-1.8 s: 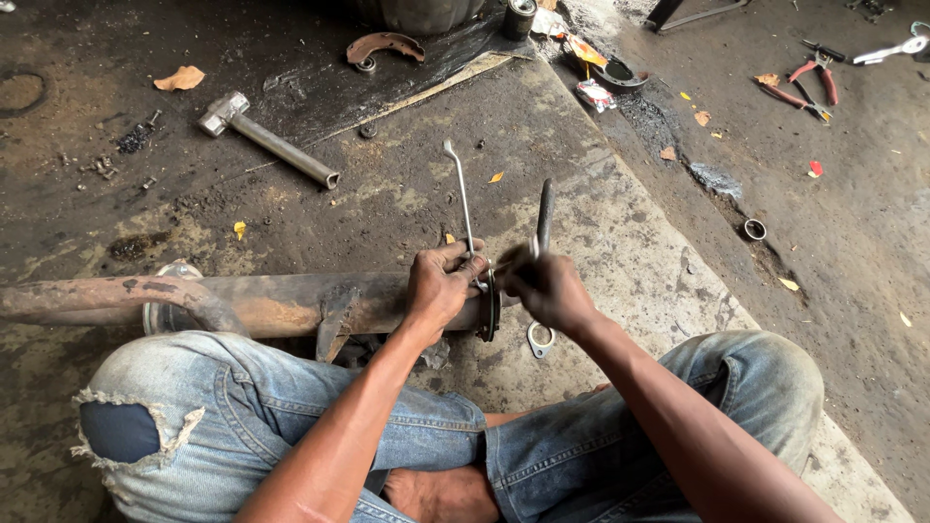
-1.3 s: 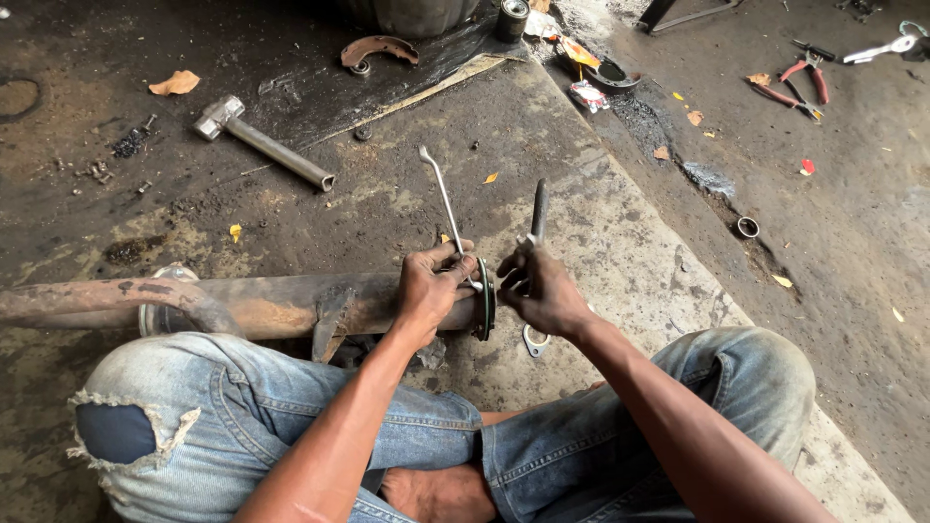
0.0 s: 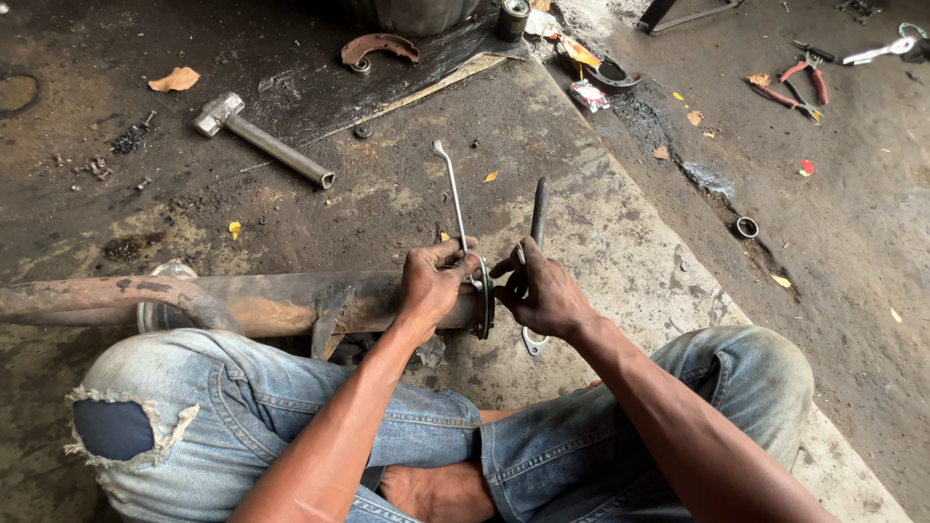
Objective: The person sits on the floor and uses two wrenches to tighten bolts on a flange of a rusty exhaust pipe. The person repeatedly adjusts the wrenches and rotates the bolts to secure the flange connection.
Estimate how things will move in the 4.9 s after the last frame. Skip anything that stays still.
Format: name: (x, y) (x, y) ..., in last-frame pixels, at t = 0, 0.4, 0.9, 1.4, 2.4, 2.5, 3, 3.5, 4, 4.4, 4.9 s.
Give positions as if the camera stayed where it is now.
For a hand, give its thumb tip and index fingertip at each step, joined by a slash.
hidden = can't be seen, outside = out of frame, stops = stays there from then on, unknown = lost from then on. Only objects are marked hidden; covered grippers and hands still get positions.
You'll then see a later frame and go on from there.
long offset ring wrench: (459, 214) (483, 231) (462, 216) (463, 215) (492, 308) (487, 307) (450, 210) (457, 209) (466, 212) (463, 216) (473, 214)
left hand: (477, 260)/(477, 243) (483, 275)/(488, 267) (481, 266)/(482, 253) (480, 265)/(483, 253) (490, 301)/(498, 295) (486, 301)/(494, 294) (470, 259)/(471, 243) (471, 257)/(472, 243) (478, 260)/(480, 251) (473, 259)/(468, 246) (477, 256)/(478, 233)
right hand: (500, 293)/(511, 264) (500, 288)/(517, 259) (530, 237)/(522, 257) (503, 270)/(504, 275) (494, 227)/(505, 263) (501, 229)/(507, 263) (506, 280)/(508, 283) (505, 280)/(504, 287) (502, 276)/(504, 286) (502, 275)/(505, 286) (501, 282)/(501, 267)

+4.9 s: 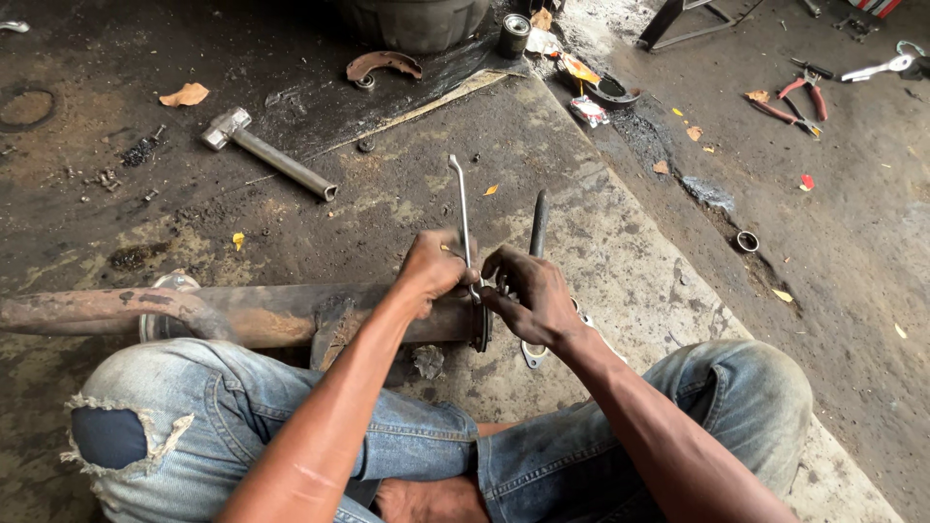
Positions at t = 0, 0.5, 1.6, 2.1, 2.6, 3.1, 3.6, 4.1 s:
long offset ring wrench: (465, 227) (459, 227) (465, 254) (473, 363) (446, 228) (464, 220) (467, 218) (472, 277)
short combination wrench: (497, 283) hidden (485, 258) (483, 269) (492, 269) (493, 265) (487, 263) hidden
left hand: (470, 268)/(470, 245) (465, 255)/(466, 234) (467, 285)/(473, 278) (457, 335)/(468, 355) (457, 252)/(461, 249) (470, 234)/(471, 233) (463, 242)/(473, 234) (479, 309)/(478, 296)
right hand: (491, 294)/(491, 279) (490, 288)/(481, 283) (487, 211)/(474, 209) (481, 222)/(467, 225) (498, 227)/(479, 228) (498, 216)/(488, 222) (487, 220)/(489, 208) (491, 222)/(484, 218)

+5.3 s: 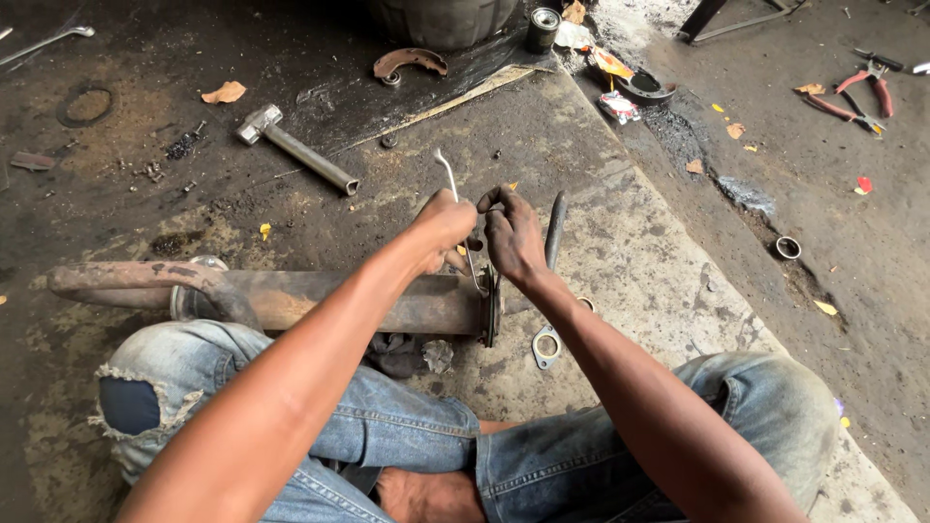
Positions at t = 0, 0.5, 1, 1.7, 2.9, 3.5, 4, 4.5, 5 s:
long offset ring wrench: (461, 218) (474, 218) (485, 216) (473, 228) (467, 354) (458, 393) (422, 223) (465, 212) (466, 211)
short combination wrench: (493, 259) (494, 264) hidden hidden (482, 278) (484, 288) (497, 253) (500, 243) hidden
left hand: (467, 210)/(469, 221) (479, 224)/(481, 223) (486, 219)/(485, 223) (480, 155)/(471, 209) (478, 363)/(467, 369) (456, 373)/(471, 359) (441, 234)/(436, 225) (470, 225)/(468, 221) (472, 222)/(479, 225)
right hand: (500, 214)/(487, 212) (495, 212)/(490, 212) (496, 213)/(492, 208) (487, 210)/(493, 183) (481, 231)/(475, 232) (479, 235)/(469, 236) (484, 231)/(475, 231) (489, 227)/(490, 211) (493, 202)/(493, 229)

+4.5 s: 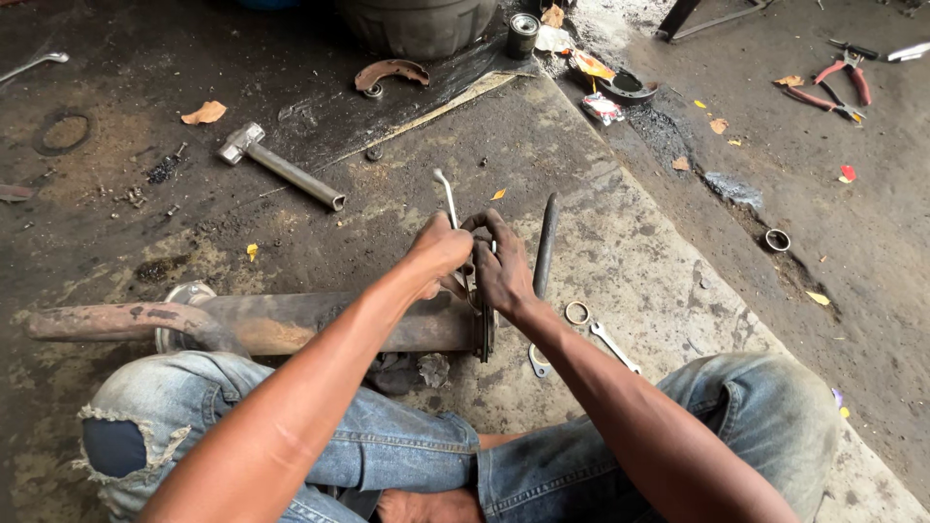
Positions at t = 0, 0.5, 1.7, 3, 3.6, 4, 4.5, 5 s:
long offset ring wrench: (456, 230) (458, 228) (457, 229) (499, 515) (397, 236) (425, 206) (439, 198) (476, 225)
short combination wrench: (493, 259) hidden hidden hidden (501, 253) (488, 254) (486, 246) (488, 225)
left hand: (462, 242)/(460, 238) (464, 240)/(471, 242) (451, 214)/(457, 228) (452, 354)/(457, 386) (348, 188)/(399, 223) (391, 172)/(419, 199) (414, 158)/(434, 189) (458, 185)/(485, 208)
right hand: (482, 244)/(481, 227) (484, 218)/(485, 245) (483, 234)/(478, 259) (512, 272)/(507, 262) (504, 199)/(518, 214) (498, 217)/(512, 228) (490, 225)/(505, 230) (497, 197)/(491, 194)

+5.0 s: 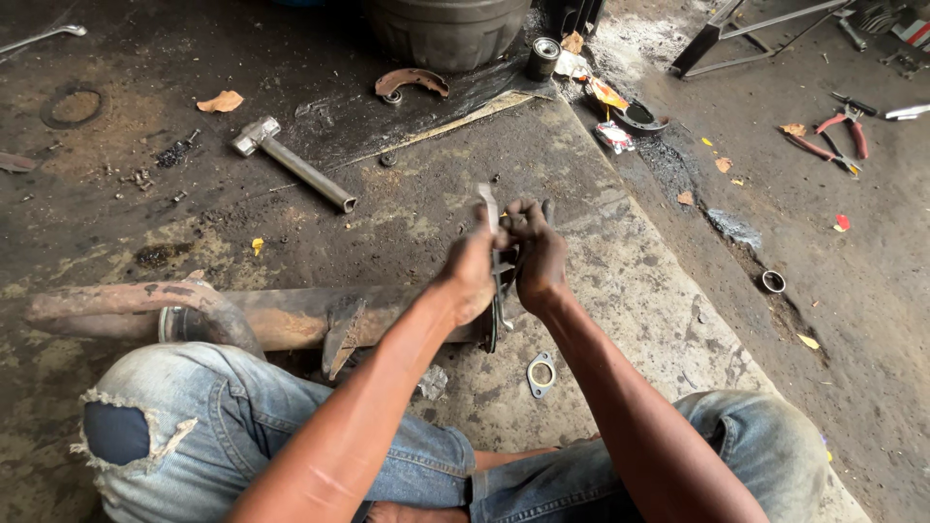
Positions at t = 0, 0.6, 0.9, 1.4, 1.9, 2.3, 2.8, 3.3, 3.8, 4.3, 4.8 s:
long offset ring wrench: (496, 254) (483, 248) (519, 262) (559, 257) (549, 251) (546, 250) (550, 260) (536, 258) (549, 292) stops
short combination wrench: (509, 256) (496, 243) (482, 239) (450, 267) (469, 272) (469, 271) (468, 261) (489, 264) (492, 266) (495, 267) hidden
left hand: (481, 212)/(506, 238) (479, 217)/(504, 220) (461, 233)/(465, 218) (455, 247)/(461, 249) (477, 264)/(467, 245) (480, 262)/(459, 240) (473, 265)/(466, 256) (491, 268)/(489, 267) (504, 269)/(494, 270) (502, 280)/(495, 277) (495, 233)/(505, 271)
right hand: (520, 229)/(515, 225) (518, 220)/(486, 246) (501, 258)/(489, 269) (574, 220)/(552, 237) (554, 224)/(540, 237) (549, 228)/(542, 231) (547, 241)/(567, 243) (530, 266)/(553, 254) (537, 294)/(556, 311) (525, 294)/(544, 310) (526, 272)/(543, 290)

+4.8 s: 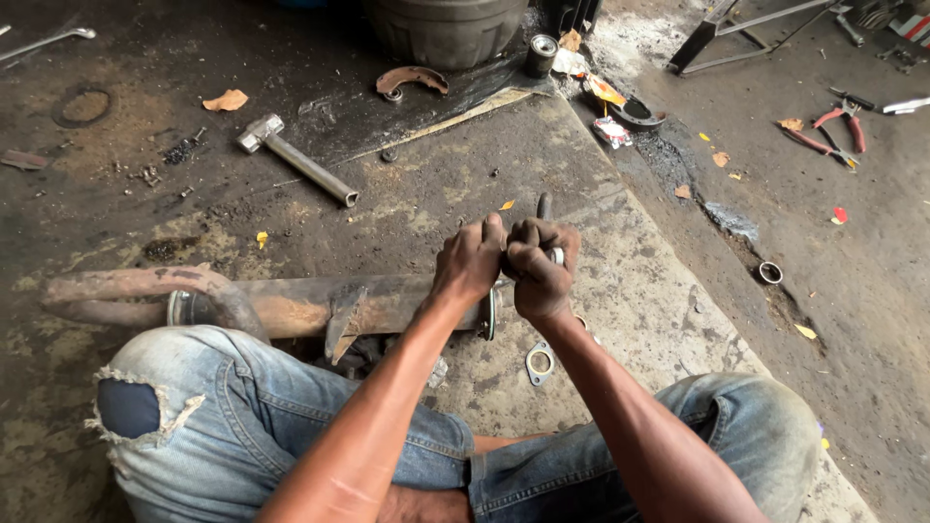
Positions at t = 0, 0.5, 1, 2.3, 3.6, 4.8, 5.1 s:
long offset ring wrench: (538, 263) (534, 265) (518, 247) (534, 244) (524, 270) (525, 236) (540, 282)
left hand: (491, 215)/(501, 252) (487, 237)/(498, 282) (482, 248)/(488, 284) (491, 241)/(492, 282) (476, 244)/(487, 282) stops
right hand: (520, 247)/(537, 265) (516, 243)/(539, 259) (516, 204)/(521, 219) (535, 214)/(536, 209) (501, 260)/(537, 228) (515, 208)/(523, 200) (543, 255)/(543, 261)

